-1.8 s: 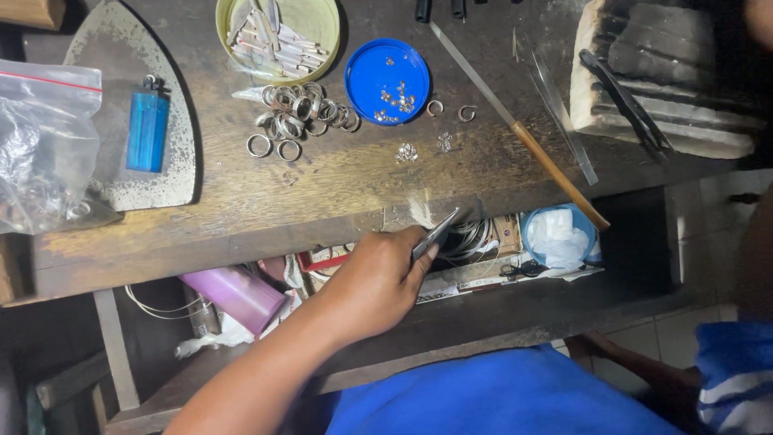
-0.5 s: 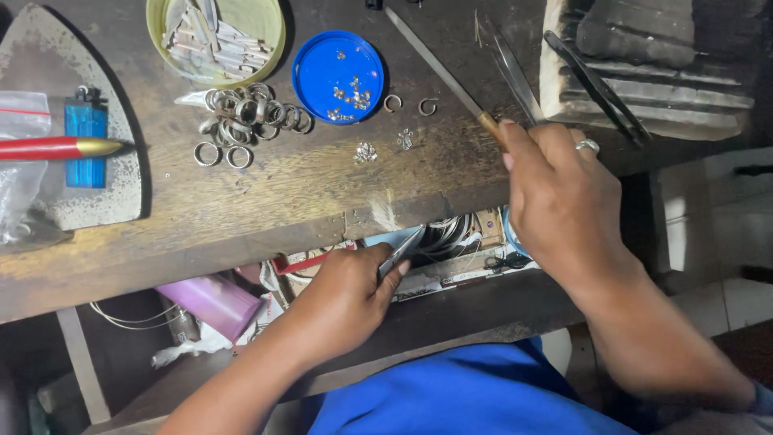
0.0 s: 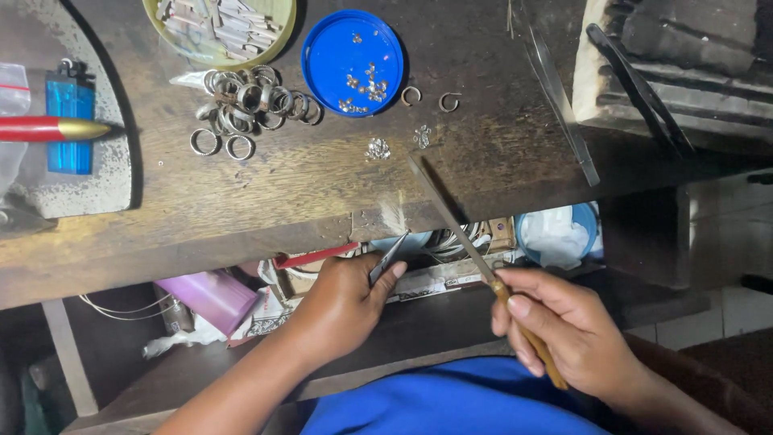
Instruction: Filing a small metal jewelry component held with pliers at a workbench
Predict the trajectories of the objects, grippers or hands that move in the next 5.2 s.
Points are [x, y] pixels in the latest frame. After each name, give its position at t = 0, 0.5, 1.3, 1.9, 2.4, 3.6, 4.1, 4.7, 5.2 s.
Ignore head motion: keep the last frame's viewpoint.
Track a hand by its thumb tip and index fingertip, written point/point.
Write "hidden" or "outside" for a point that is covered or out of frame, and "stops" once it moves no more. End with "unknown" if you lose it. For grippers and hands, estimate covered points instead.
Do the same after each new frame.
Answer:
metal file with wooden handle: [483, 268] [471, 292] [441, 260] [456, 271] [457, 273] [402, 219] [401, 214] [477, 286] [468, 278]
steel needle-nose pliers: [380, 267] [383, 264] [381, 263] [383, 260] [381, 262] [395, 302] [394, 294] [378, 260] [381, 259]
left hand: [400, 267]/[371, 296] [405, 267]/[377, 298] [405, 266]/[378, 295] [406, 265]/[379, 296] [404, 265]/[376, 296] [414, 319]/[401, 315] [413, 310]/[392, 314] [397, 260]/[367, 285] [394, 261]/[377, 280]
right hand: [517, 307]/[494, 273] [503, 327]/[477, 287] [468, 298]/[451, 261] [486, 311]/[465, 272] [489, 312]/[471, 274] [440, 295]/[440, 240] [437, 292]/[436, 236] [511, 315]/[486, 283] [503, 311]/[481, 278]

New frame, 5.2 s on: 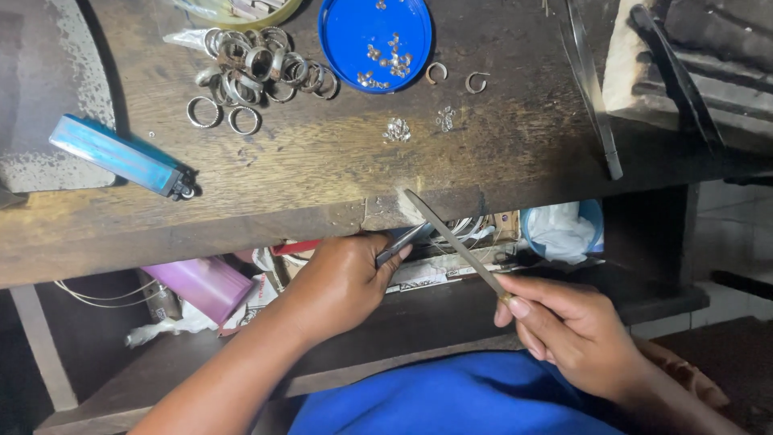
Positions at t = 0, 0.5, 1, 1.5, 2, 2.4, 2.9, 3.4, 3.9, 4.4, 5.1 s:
metal file with wooden handle: [486, 274] [486, 271] [491, 265] [483, 264] [481, 263] [458, 208] [406, 227] [412, 216] [415, 208] [494, 254] [485, 259]
steel needle-nose pliers: [390, 251] [390, 253] [389, 252] [389, 251] [388, 251] [386, 252] [398, 287] [400, 294] [399, 288] [385, 251] [387, 251]
left hand: [404, 254]/[385, 272] [405, 256]/[384, 274] [404, 254]/[383, 274] [407, 253]/[377, 278] [406, 254]/[382, 275] [406, 255]/[376, 280] [411, 296]/[387, 305] [423, 308]/[403, 307] [419, 301]/[400, 301] [406, 254]/[370, 281] [405, 256]/[384, 273]
right hand: [519, 308]/[497, 274] [522, 307]/[502, 271] [529, 299]/[504, 266] [519, 300]/[497, 268] [516, 297]/[496, 263] [501, 248]/[478, 214] [450, 287]/[447, 238] [448, 287]/[453, 237] [447, 289]/[453, 231] [529, 289]/[506, 250] [525, 291]/[501, 254]

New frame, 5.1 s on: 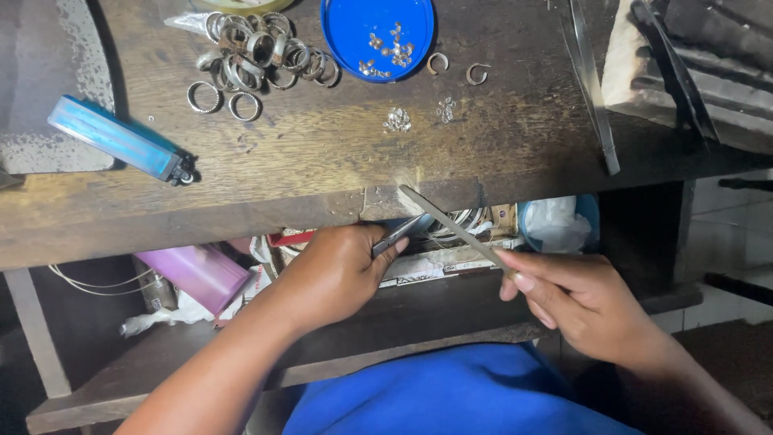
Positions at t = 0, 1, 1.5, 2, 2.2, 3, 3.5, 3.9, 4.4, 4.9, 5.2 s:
metal file with wooden handle: [484, 251] [447, 196] [420, 197] [424, 189] [423, 187] [421, 183] [466, 225] [456, 256] [442, 233] [436, 225] [474, 256]
steel needle-nose pliers: [386, 243] [395, 268] [397, 281] [398, 278] [396, 278] [397, 273] [386, 251] [392, 251] stops
left hand: [404, 248]/[383, 265] [416, 281]/[388, 293] [421, 298]/[396, 301] [420, 293]/[402, 295] [419, 291]/[399, 294] [418, 289]/[396, 292] [408, 253]/[370, 283] [415, 250]/[392, 284] stops
right hand: [523, 283]/[500, 246] [467, 268]/[469, 207] [444, 275]/[450, 215] [446, 276]/[454, 208] [446, 275]/[454, 208] [445, 272]/[452, 204] [495, 265]/[474, 221] [485, 296]/[464, 255] [471, 279]/[454, 239] [468, 272]/[449, 231] [503, 303]/[487, 258]

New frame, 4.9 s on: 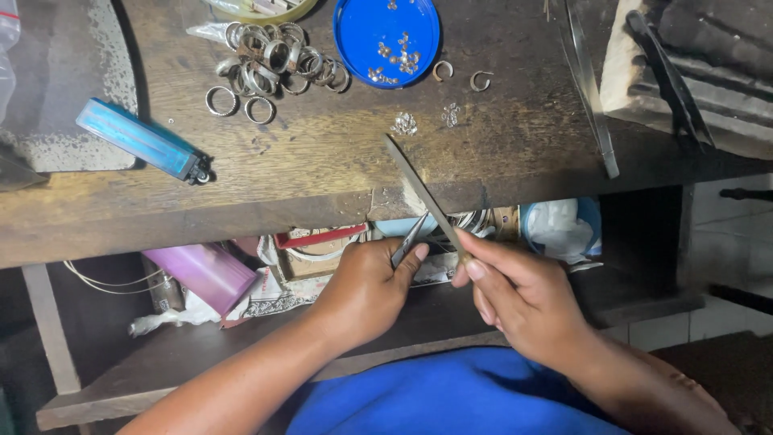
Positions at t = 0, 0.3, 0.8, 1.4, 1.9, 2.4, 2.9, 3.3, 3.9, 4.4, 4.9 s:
metal file with wooden handle: [444, 225] [481, 255] [484, 244] [425, 202] [425, 212] [423, 212] [437, 197] [490, 260] [478, 253] [464, 240] [458, 223]
steel needle-nose pliers: [402, 249] [404, 248] [404, 247] [408, 280] [408, 285] [407, 281] [399, 261] [390, 245] stops
left hand: [425, 249]/[396, 280] [425, 248]/[396, 281] [425, 248]/[394, 278] [428, 292]/[409, 296] [430, 298]/[416, 298] [428, 294]/[410, 293] [418, 269]/[395, 282] [412, 246]/[391, 266] [411, 245]/[391, 267] [410, 247]/[385, 270] [410, 248]/[379, 273]
right hand: [476, 270]/[457, 230] [510, 301]/[494, 257] [512, 291]/[501, 247] [463, 267]/[453, 208] [455, 275]/[455, 221] [452, 270]/[454, 218] [455, 254]/[455, 202] [524, 293]/[501, 255] [511, 285]/[491, 246] [500, 275]/[479, 239] [497, 260]/[476, 221]

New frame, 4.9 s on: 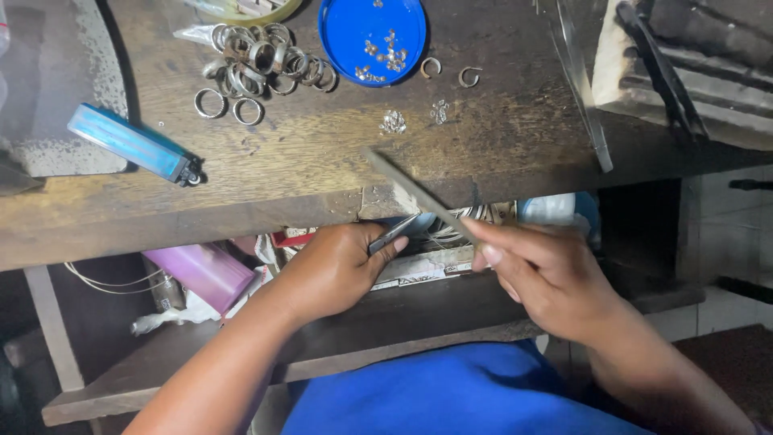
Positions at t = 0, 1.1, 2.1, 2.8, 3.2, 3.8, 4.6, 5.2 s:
metal file with wooden handle: [449, 219] [405, 199] [477, 257] [447, 224] [482, 251] [452, 232] [470, 240] [403, 203]
steel needle-nose pliers: [382, 240] [391, 266] [388, 244] [386, 242] [387, 242] [387, 242] [385, 242] [392, 266]
left hand: [403, 244]/[373, 269] [415, 278]/[399, 282] [402, 244]/[379, 268] [406, 244]/[376, 269] [404, 245]/[380, 265] [404, 244]/[384, 266] [404, 245]/[373, 272] [413, 277]/[385, 291]
right hand: [488, 255]/[467, 217] [437, 255]/[437, 207] [509, 289]/[489, 253] [483, 257]/[460, 222] [517, 280]/[493, 246] [484, 264]/[465, 231] [503, 274]/[484, 238] [440, 262]/[432, 208]

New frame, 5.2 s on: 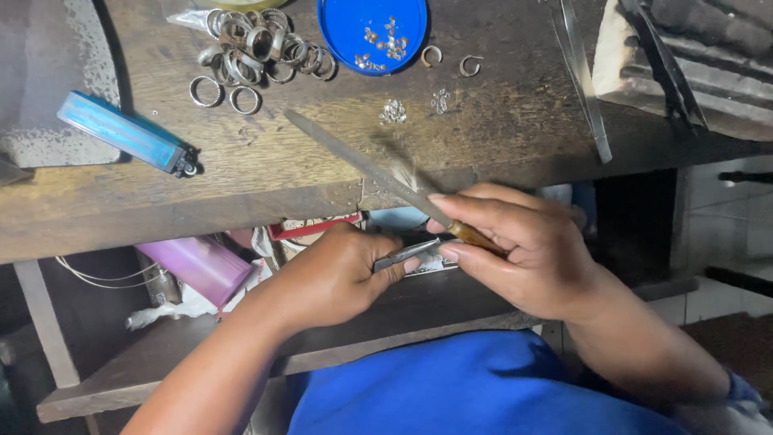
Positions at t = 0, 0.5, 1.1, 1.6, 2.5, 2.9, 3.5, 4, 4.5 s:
metal file with wooden handle: [406, 193] [404, 191] [409, 189] [411, 183] [473, 259] [459, 239] [426, 182] [414, 185] [427, 171]
steel needle-nose pliers: [394, 257] [393, 263] [391, 262] [391, 261] [389, 236] [389, 236] [394, 258] [395, 267] [390, 250]
left hand: [414, 267]/[387, 282] [416, 278]/[387, 287] [414, 278]/[385, 287] [413, 278]/[388, 286] [410, 240]/[380, 267] [411, 239]/[375, 266] [412, 272]/[388, 285] [416, 282]/[386, 291] [408, 259]/[385, 276]
right hand: [443, 252]/[436, 198] [436, 252]/[437, 201] [440, 247]/[443, 199] [440, 248]/[446, 197] [505, 290]/[478, 256] [489, 275]/[467, 240] [449, 245]/[453, 187] [441, 252]/[446, 203] [446, 240]/[452, 189]

